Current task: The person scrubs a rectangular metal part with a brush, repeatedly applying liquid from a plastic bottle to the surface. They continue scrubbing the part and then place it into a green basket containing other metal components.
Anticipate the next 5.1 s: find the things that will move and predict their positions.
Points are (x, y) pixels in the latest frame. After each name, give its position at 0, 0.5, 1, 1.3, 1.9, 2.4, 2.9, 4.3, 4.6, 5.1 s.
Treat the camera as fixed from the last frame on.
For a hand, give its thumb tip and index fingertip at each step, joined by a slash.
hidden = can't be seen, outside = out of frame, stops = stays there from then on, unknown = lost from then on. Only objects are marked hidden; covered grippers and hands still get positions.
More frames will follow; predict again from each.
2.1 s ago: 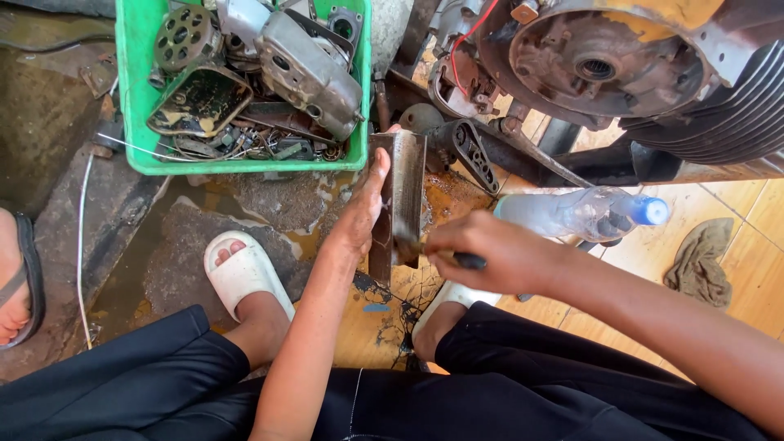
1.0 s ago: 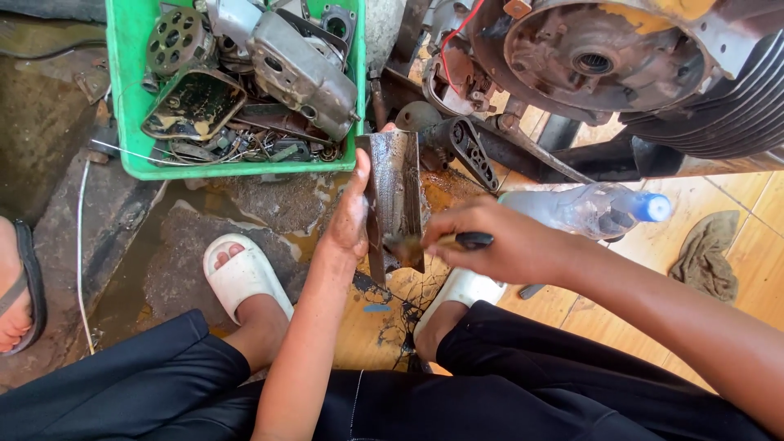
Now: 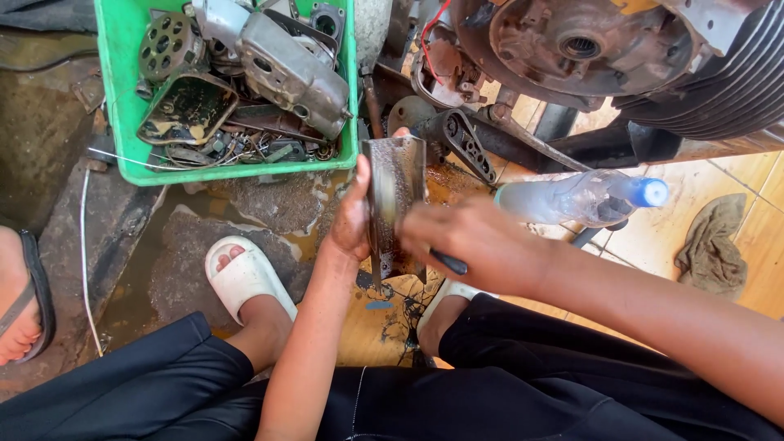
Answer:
rectangular metal channel part: (396, 206) (388, 203) (390, 199) (394, 203) (403, 215) (408, 219) (404, 216) (390, 213) (408, 211) (405, 216)
paintbrush with black-tipped wooden handle: (431, 251) (427, 263) (422, 231) (419, 206) (440, 194) (440, 184) (457, 183) (444, 262) (447, 253) (467, 179)
left hand: (367, 147)/(408, 131) (345, 153)/(391, 128) (365, 139)/(385, 124) (358, 153)/(398, 142) (354, 162)/(417, 172) (371, 165)/(427, 182) (359, 160)/(424, 182) (340, 173)/(395, 193) (387, 155)/(416, 165) (389, 151)/(388, 162)
right hand: (413, 247)/(419, 252) (413, 275)/(414, 283) (428, 244)/(441, 251) (428, 220)/(436, 228) (427, 198)/(424, 194) (427, 198)/(420, 196) (448, 198)/(438, 187) (442, 217)/(433, 214) (437, 261)/(427, 264) (461, 195)/(453, 183)

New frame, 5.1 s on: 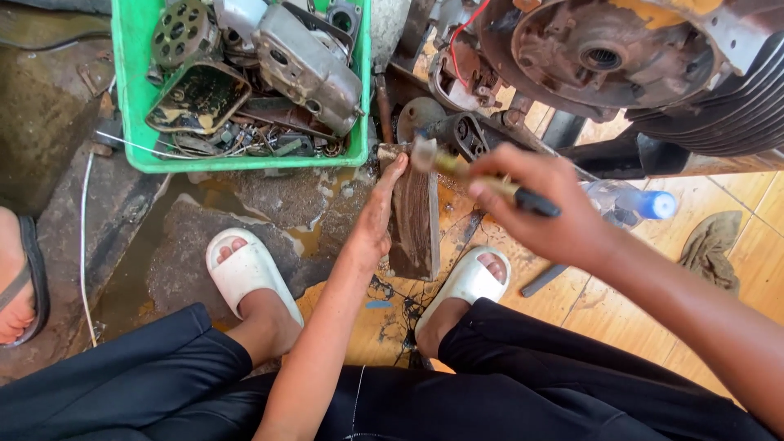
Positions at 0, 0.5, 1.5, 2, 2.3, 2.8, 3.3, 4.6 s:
rectangular metal channel part: (413, 213) (411, 209) (397, 191) (375, 192) (371, 191) (377, 193) (396, 221) (407, 224)
paintbrush with black-tipped wooden handle: (483, 179) (451, 245) (482, 232) (499, 229) (491, 212) (495, 222) (489, 165) (466, 265)
left hand: (402, 147)/(397, 158) (371, 135)/(384, 149) (405, 165)/(435, 173) (407, 178)/(428, 184) (404, 177)/(425, 183) (385, 177)/(411, 187) (404, 178)/(422, 206) (413, 185)/(449, 201)
right hand: (475, 195)/(468, 182) (446, 259)/(423, 248) (471, 246)/(454, 235) (479, 234)/(474, 231) (475, 224)/(465, 223) (478, 241)/(472, 231) (479, 165)/(478, 164) (456, 275)/(451, 276)

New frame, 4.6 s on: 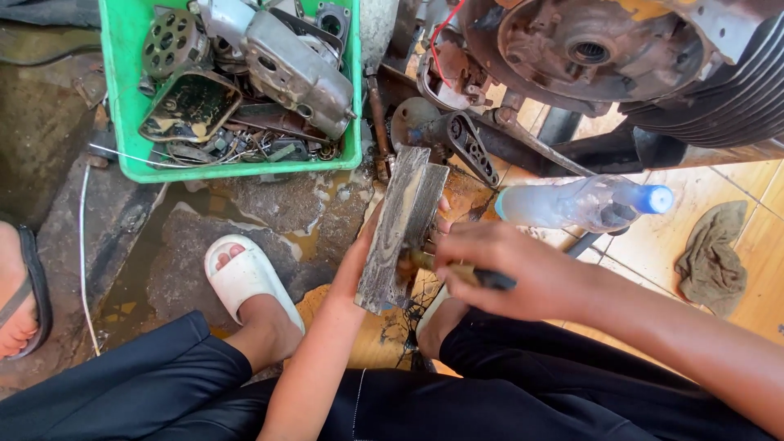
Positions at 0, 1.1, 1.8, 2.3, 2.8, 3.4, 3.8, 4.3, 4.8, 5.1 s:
rectangular metal channel part: (401, 229) (397, 228) (388, 236) (387, 224) (394, 237) (397, 249) (392, 238) (384, 240) (386, 253) (389, 253)
paintbrush with black-tipped wooden handle: (453, 269) (463, 227) (446, 250) (434, 289) (465, 197) (448, 259) (445, 265) (480, 171) (491, 171) (499, 182)
left hand: (406, 190)/(442, 204) (402, 186)/(445, 197) (400, 198)/(436, 217) (392, 190)/(415, 196) (388, 205)/(414, 210) (393, 205)/(433, 211) (389, 211)/(419, 213) (393, 187)/(405, 223) (393, 218)/(418, 217) (387, 199)/(402, 187)
right hand: (444, 279)/(439, 280) (450, 239)/(439, 236) (427, 261)/(423, 255) (424, 300)/(427, 306) (447, 202)/(441, 207) (432, 260)/(416, 266) (435, 266)/(429, 284) (480, 168)/(459, 162) (502, 151)/(482, 168) (514, 159)/(490, 181)

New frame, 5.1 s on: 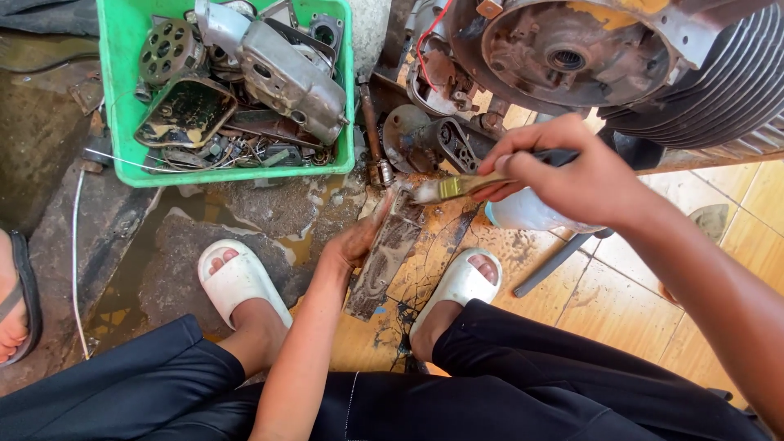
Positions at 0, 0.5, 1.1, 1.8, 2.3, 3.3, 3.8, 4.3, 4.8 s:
rectangular metal channel part: (386, 254) (396, 247) (405, 229) (390, 204) (388, 204) (399, 204) (405, 219) stops
paintbrush with black-tipped wooden handle: (490, 179) (479, 207) (444, 240) (445, 257) (461, 248) (429, 261) (429, 243) (433, 193) (439, 226)
left hand: (383, 200)/(398, 189) (378, 192)/(406, 187) (391, 180)/(387, 180) (350, 133)/(365, 155) (336, 153)/(353, 168) (368, 189)/(376, 196) (378, 185)/(381, 194) (370, 171)/(380, 172) (358, 161)/(372, 179)
right hand: (504, 156)/(481, 178) (481, 199)/(460, 213) (443, 247)/(433, 253) (444, 254)/(444, 268) (464, 243)/(466, 267) (429, 268)/(433, 275) (431, 247)/(425, 257) (442, 211)/(428, 205) (445, 237)/(434, 234)

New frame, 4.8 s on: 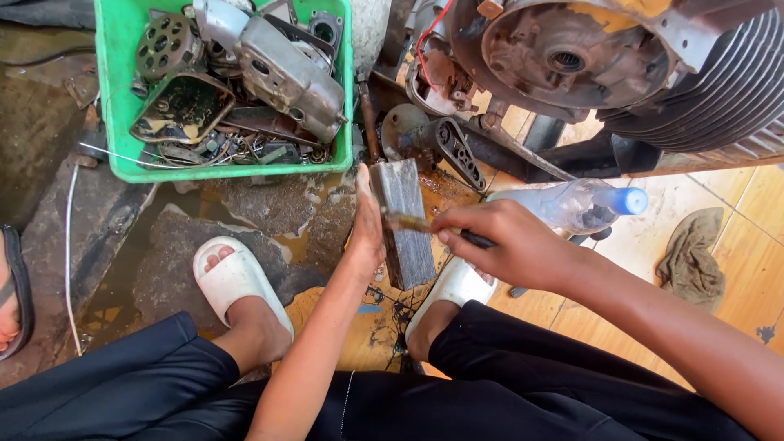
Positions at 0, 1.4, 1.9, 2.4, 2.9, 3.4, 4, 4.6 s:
rectangular metal channel part: (404, 223) (389, 216) (370, 228) (379, 238) (385, 243) (379, 233) stops
paintbrush with black-tipped wooden handle: (439, 229) (450, 249) (453, 184) (454, 186) (455, 190) (450, 256) (447, 272) (459, 255)
left hand: (357, 162)/(370, 180) (329, 165)/(353, 171) (337, 155)/(390, 170) (350, 161)/(407, 186) (359, 157)/(415, 190) (342, 167)/(403, 178) (340, 163)/(400, 175) (341, 165)/(398, 186)
right hand: (444, 240)/(433, 237) (447, 248)/(435, 255) (468, 175)/(457, 177) (477, 169)/(466, 180) (474, 178)/(462, 180) (466, 246)/(460, 261) (463, 245)/(450, 257) (468, 244)/(460, 264)

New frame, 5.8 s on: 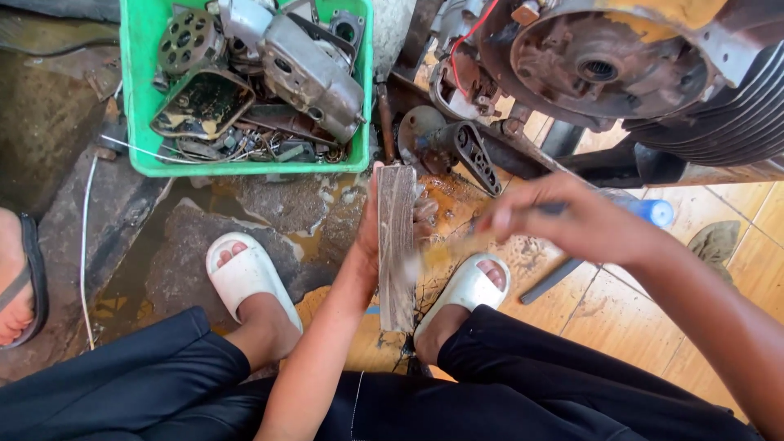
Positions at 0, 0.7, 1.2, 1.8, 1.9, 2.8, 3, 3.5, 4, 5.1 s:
rectangular metal channel part: (397, 247) (412, 256) (401, 251) (395, 244) (394, 241) (393, 240) (387, 234) (396, 243) (404, 246) (395, 247)
paintbrush with black-tipped wooden handle: (480, 236) (507, 162) (482, 219) (477, 235) (484, 199) (472, 226) (474, 215) (465, 244) (471, 256) (486, 208)
left hand: (371, 173)/(421, 198) (387, 176)/(446, 197) (377, 174)/(436, 215) (370, 170)/(404, 192) (380, 174)/(429, 212) (366, 168)/(419, 191) (364, 179)/(420, 194) (368, 166)/(415, 191) (374, 174)/(429, 193) (374, 178)/(430, 215)
right hand: (499, 222)/(480, 235) (545, 154)/(516, 156) (498, 207)/(475, 213) (504, 223)/(480, 235) (509, 194)/(484, 191) (481, 224)/(459, 225) (484, 210)/(460, 211) (491, 233)/(471, 253) (484, 250)/(462, 256) (511, 200)/(481, 199)

